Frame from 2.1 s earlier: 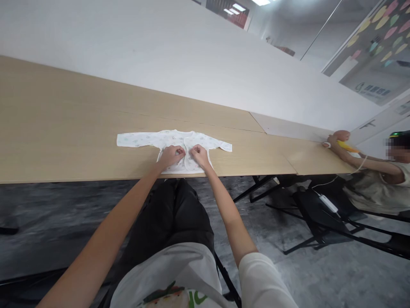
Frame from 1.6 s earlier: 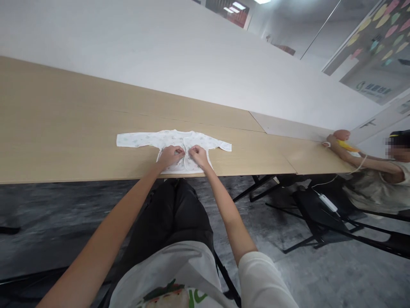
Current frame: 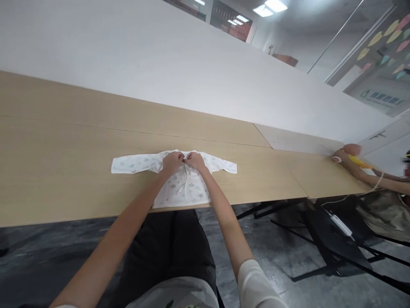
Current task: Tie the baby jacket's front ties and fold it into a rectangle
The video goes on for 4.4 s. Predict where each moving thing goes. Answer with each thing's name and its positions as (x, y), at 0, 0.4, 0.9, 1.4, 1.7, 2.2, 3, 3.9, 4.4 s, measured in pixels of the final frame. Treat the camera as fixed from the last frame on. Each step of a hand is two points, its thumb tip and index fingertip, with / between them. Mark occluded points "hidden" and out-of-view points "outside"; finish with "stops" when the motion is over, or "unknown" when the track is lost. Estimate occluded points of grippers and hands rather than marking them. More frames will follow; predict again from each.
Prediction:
left hand: (182, 157)/(183, 160) (185, 159)/(185, 160) (185, 159)/(186, 160) (186, 158)/(187, 159) (184, 159)/(186, 161) (184, 159)/(186, 160) (182, 165)/(181, 166) (189, 168)/(186, 170) (190, 166)/(188, 168)
right hand: (182, 161)/(187, 161) (189, 160)/(189, 161) (189, 159)/(188, 157) (187, 160)/(186, 157) (186, 161)/(187, 158) (187, 160)/(192, 158) (182, 166)/(190, 169) (188, 168)/(191, 169) (189, 168)/(188, 164)

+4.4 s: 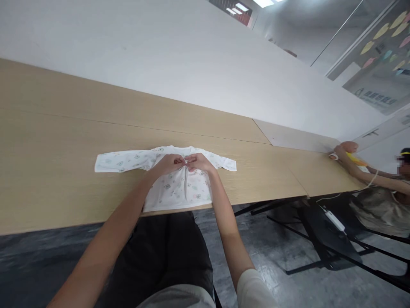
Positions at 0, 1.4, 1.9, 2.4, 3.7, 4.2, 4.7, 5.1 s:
left hand: (186, 164)/(185, 166) (182, 164)/(182, 164) (177, 169)/(172, 175) (183, 178)/(184, 179) (184, 177)/(183, 177) (184, 177)/(182, 171) (182, 178)/(182, 177) (177, 173)/(181, 169)
right hand: (186, 166)/(184, 161) (184, 167)/(187, 160) (180, 171)/(191, 175) (185, 179)/(186, 183) (181, 179)/(184, 179) (179, 177)/(185, 180) (183, 177)/(186, 182) (182, 184)/(182, 181)

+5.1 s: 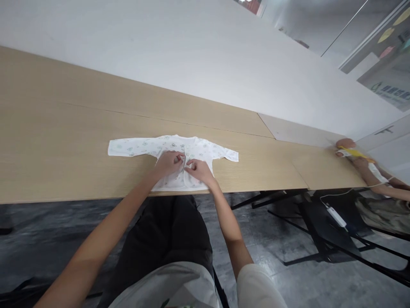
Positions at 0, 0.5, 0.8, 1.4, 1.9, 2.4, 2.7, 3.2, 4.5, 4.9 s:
white patterned baby jacket: (184, 163) (184, 162) (184, 163) (183, 163) (183, 101) (185, 147) (187, 151) stops
left hand: (181, 160)/(185, 158) (181, 151)/(185, 147) (169, 140)/(170, 137) (156, 139)/(154, 137) (142, 82)/(130, 81) (140, 149)/(139, 147) (124, 149)/(126, 145) unknown
right hand: (185, 171)/(186, 168) (187, 189)/(183, 189) (200, 162)/(196, 161) (214, 150)/(217, 150) (231, 101)/(234, 110) (224, 157)/(222, 161) (233, 166)/(229, 165) (246, 169)/(245, 163) (189, 149)/(183, 143) (183, 153)/(177, 149)

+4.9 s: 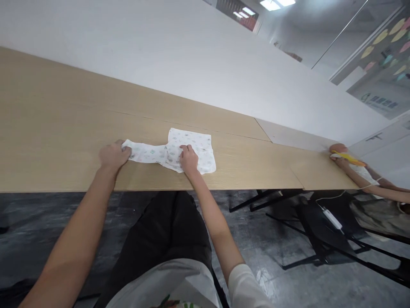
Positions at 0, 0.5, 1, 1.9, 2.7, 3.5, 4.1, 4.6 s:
white patterned baby jacket: (190, 151) (190, 151) (189, 151) (188, 151) (189, 151) (186, 172) (185, 156) (187, 148)
left hand: (130, 148)/(123, 143) (129, 148)/(123, 144) (130, 148)/(124, 143) (174, 145)/(174, 145) (171, 160)/(172, 162) (160, 187)/(162, 189) (169, 148)/(163, 140) (168, 141)/(164, 131)
right hand: (185, 152)/(180, 148) (184, 154)/(179, 149) (187, 148)/(184, 148) (195, 147)/(196, 143) (211, 166)/(208, 166) (215, 188)/(211, 189) (206, 149)/(208, 144) (209, 144)/(209, 139)

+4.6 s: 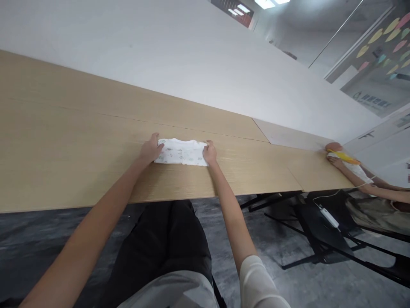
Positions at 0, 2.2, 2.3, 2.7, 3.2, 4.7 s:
left hand: (163, 145)/(157, 135) (162, 148)/(159, 143) (162, 148)/(159, 143) (161, 148)/(159, 143) (161, 149)/(161, 143) (160, 147)/(157, 147)

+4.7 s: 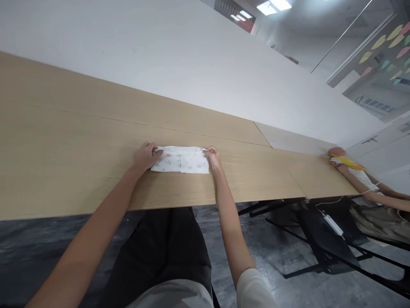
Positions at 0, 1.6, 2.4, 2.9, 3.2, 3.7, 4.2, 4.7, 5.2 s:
white patterned baby jacket: (181, 160) (175, 174) (177, 168) stops
left hand: (161, 151)/(157, 151) (142, 149)/(135, 148) (151, 151)/(151, 147) (155, 154)/(155, 150) (154, 154)/(154, 150) (176, 146)/(175, 151) (178, 151)/(179, 152) (177, 151)/(179, 153) (179, 149)/(183, 151)

